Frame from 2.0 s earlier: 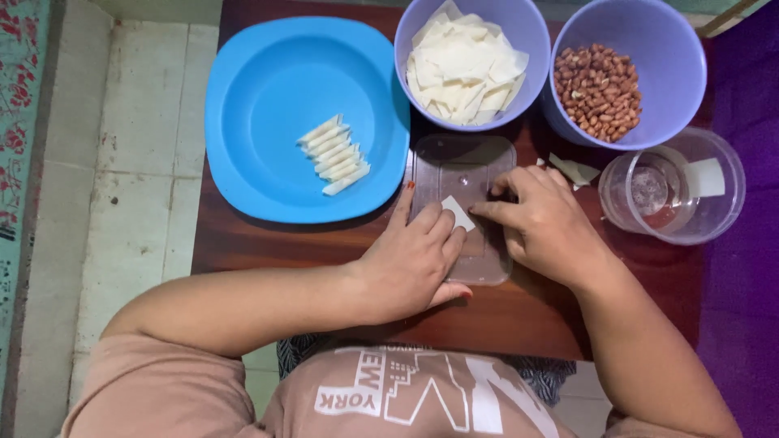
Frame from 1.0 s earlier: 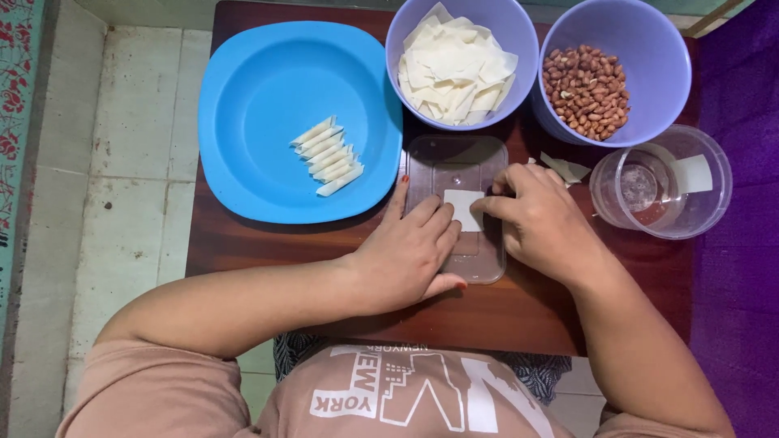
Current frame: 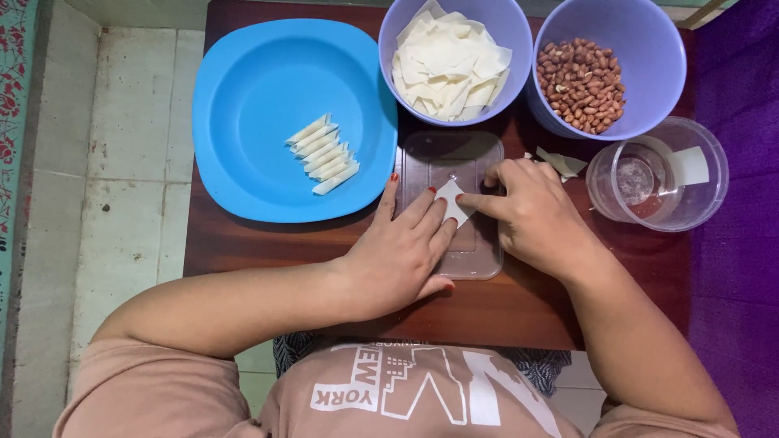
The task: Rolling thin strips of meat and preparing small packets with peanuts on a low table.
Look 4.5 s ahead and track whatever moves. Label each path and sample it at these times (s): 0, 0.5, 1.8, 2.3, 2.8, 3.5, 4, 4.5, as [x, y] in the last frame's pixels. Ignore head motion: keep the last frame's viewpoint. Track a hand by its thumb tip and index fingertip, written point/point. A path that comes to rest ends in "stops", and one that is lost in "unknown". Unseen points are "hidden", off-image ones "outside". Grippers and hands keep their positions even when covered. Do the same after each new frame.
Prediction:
left hand: [450, 281]/[450, 218] [446, 278]/[448, 225] [447, 261]/[440, 227] [447, 252]/[443, 228] stops
right hand: [496, 203]/[467, 206] [508, 204]/[475, 196] [591, 124]/[580, 108] [591, 113]/[584, 98] [607, 98]/[599, 79] [612, 67]/[583, 48] [575, 133]/[580, 55] [608, 52]/[589, 15]

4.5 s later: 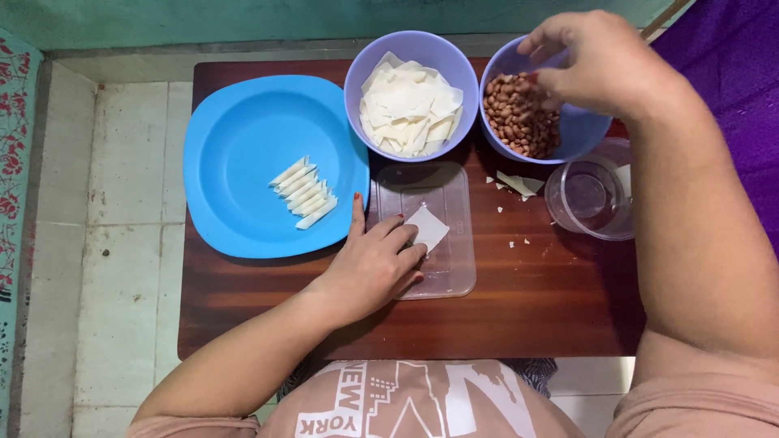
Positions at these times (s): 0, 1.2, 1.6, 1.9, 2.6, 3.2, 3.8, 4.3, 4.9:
pinch of peanuts: hidden [499, 124] [488, 172] [423, 245] hidden hidden hidden hidden hidden
left hand: [418, 274]/[421, 249] [417, 270]/[419, 246] [415, 263]/[420, 237] [414, 259]/[418, 233] [414, 255]/[413, 243] [414, 252]/[410, 244] stops
right hand: [550, 83]/[530, 51] [514, 134]/[508, 119] [501, 171]/[496, 166] [437, 251]/[443, 245] [434, 250]/[434, 242] [435, 252]/[430, 247] [432, 256]/[430, 247] [437, 246]/[432, 248] [434, 249]/[434, 246]

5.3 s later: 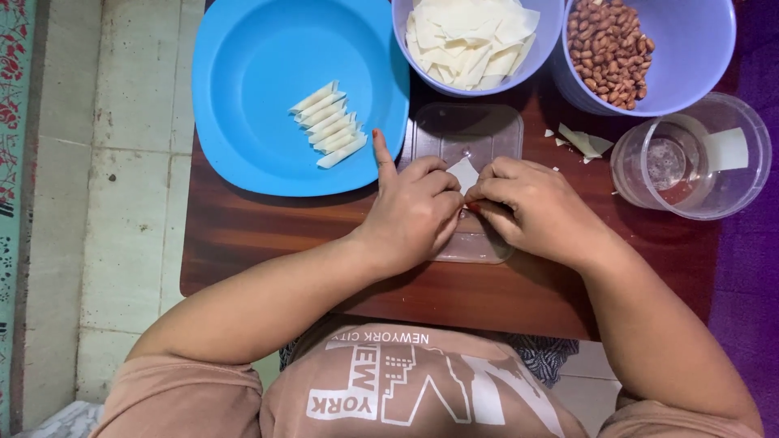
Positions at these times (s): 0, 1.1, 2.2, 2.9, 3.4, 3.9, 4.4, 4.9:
left hand: [460, 204]/[458, 200] [459, 197]/[457, 195] [458, 201]/[454, 192] [456, 193]/[451, 194] [457, 196]/[452, 190] [457, 191]/[450, 190] stops
right hand: [479, 207]/[485, 204] [479, 210]/[484, 202] [495, 205]/[473, 186] [478, 211]/[484, 200] [478, 204]/[484, 198] [478, 210]/[478, 194] [475, 200]/[477, 188] [475, 200]/[478, 185]

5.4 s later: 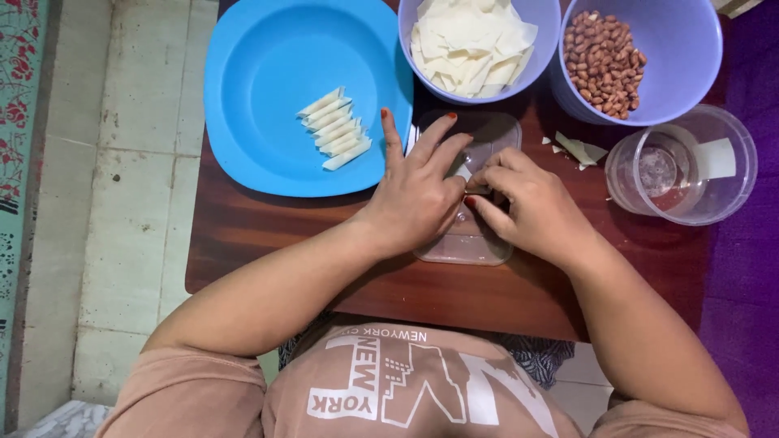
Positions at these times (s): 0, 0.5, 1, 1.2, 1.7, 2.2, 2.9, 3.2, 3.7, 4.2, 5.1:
small white pastry wrapper: [466, 181] [465, 184] [463, 180] [462, 180] [463, 181] [468, 184] [463, 204] [467, 210] [474, 207] [339, 74] [416, 147]
left hand: [460, 181]/[451, 185] [458, 179]/[450, 180] [459, 176]/[451, 180] [458, 174]/[450, 177] [457, 170]/[447, 174] [458, 172]/[446, 176] [473, 226]/[466, 188] [486, 230]/[482, 204] [477, 224]/[481, 208] [327, 100]/[324, 79] [398, 160]/[404, 149]
right hand: [478, 201]/[478, 182] [478, 195]/[471, 175] [475, 191]/[470, 180] [474, 193]/[471, 175] [477, 191]/[471, 179] [474, 193]/[471, 178] [477, 217]/[476, 211] [476, 219]/[476, 223] [484, 214]/[478, 226] [487, 215]/[472, 209] [474, 219]/[466, 214]

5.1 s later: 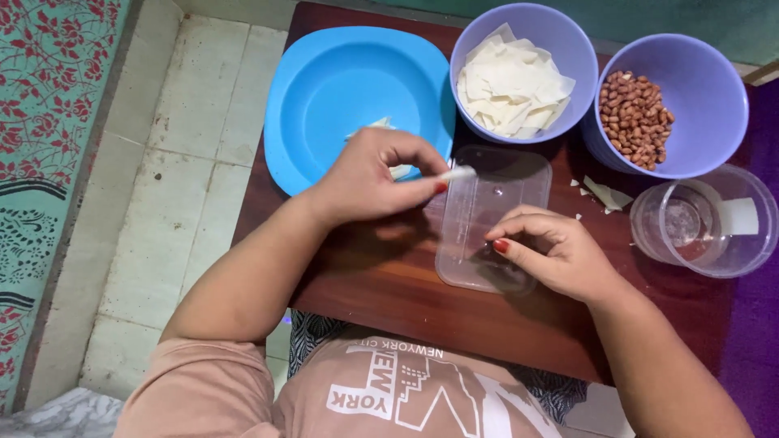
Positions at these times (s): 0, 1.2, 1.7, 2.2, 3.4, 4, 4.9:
small white pastry wrapper: [455, 175] [497, 229] [490, 213] [379, 99] [370, 118] stops
left hand: [437, 185]/[445, 176] [490, 242]/[510, 220] [481, 228]/[492, 214] [370, 111]/[379, 98] [353, 124]/[367, 109] [359, 124]/[377, 108] [349, 123]/[375, 106]
right hand: [499, 248]/[491, 242] [501, 241]/[502, 225] [495, 243]/[497, 219] [501, 246]/[497, 221] [492, 246]/[484, 232] [491, 247]/[481, 236] [489, 251]/[479, 240]

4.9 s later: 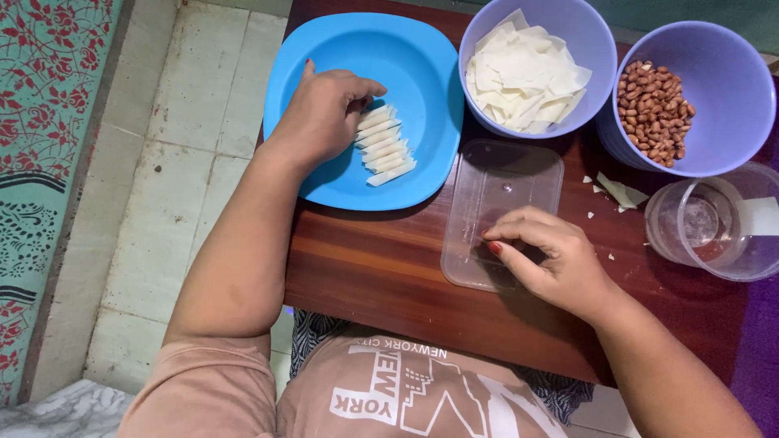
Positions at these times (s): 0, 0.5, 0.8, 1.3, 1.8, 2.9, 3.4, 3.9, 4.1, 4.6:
small white pastry wrapper: [376, 112] [378, 112] hidden hidden hidden [364, 123] stops
small white pastry wrapper: hidden hidden hidden hidden [512, 51] [497, 226] [499, 229] [502, 230] [501, 230] [508, 230]
left hand: [355, 113]/[381, 95] [366, 113]/[382, 94] [411, 108]/[421, 89] [473, 57]/[471, 58] [481, 62]/[489, 55] [475, 232]/[478, 231] [473, 267]/[486, 244] [467, 273]/[498, 244] [470, 278]/[501, 245] [480, 278]/[504, 239]
right hand: [500, 250]/[489, 238] [501, 249]/[488, 238] [501, 246]/[488, 237] [493, 247]/[485, 235] [499, 244]/[489, 231] [540, 220]/[517, 219] [541, 227]/[516, 230] [538, 229]/[515, 235] [535, 230]/[514, 234] [581, 225]/[557, 215]

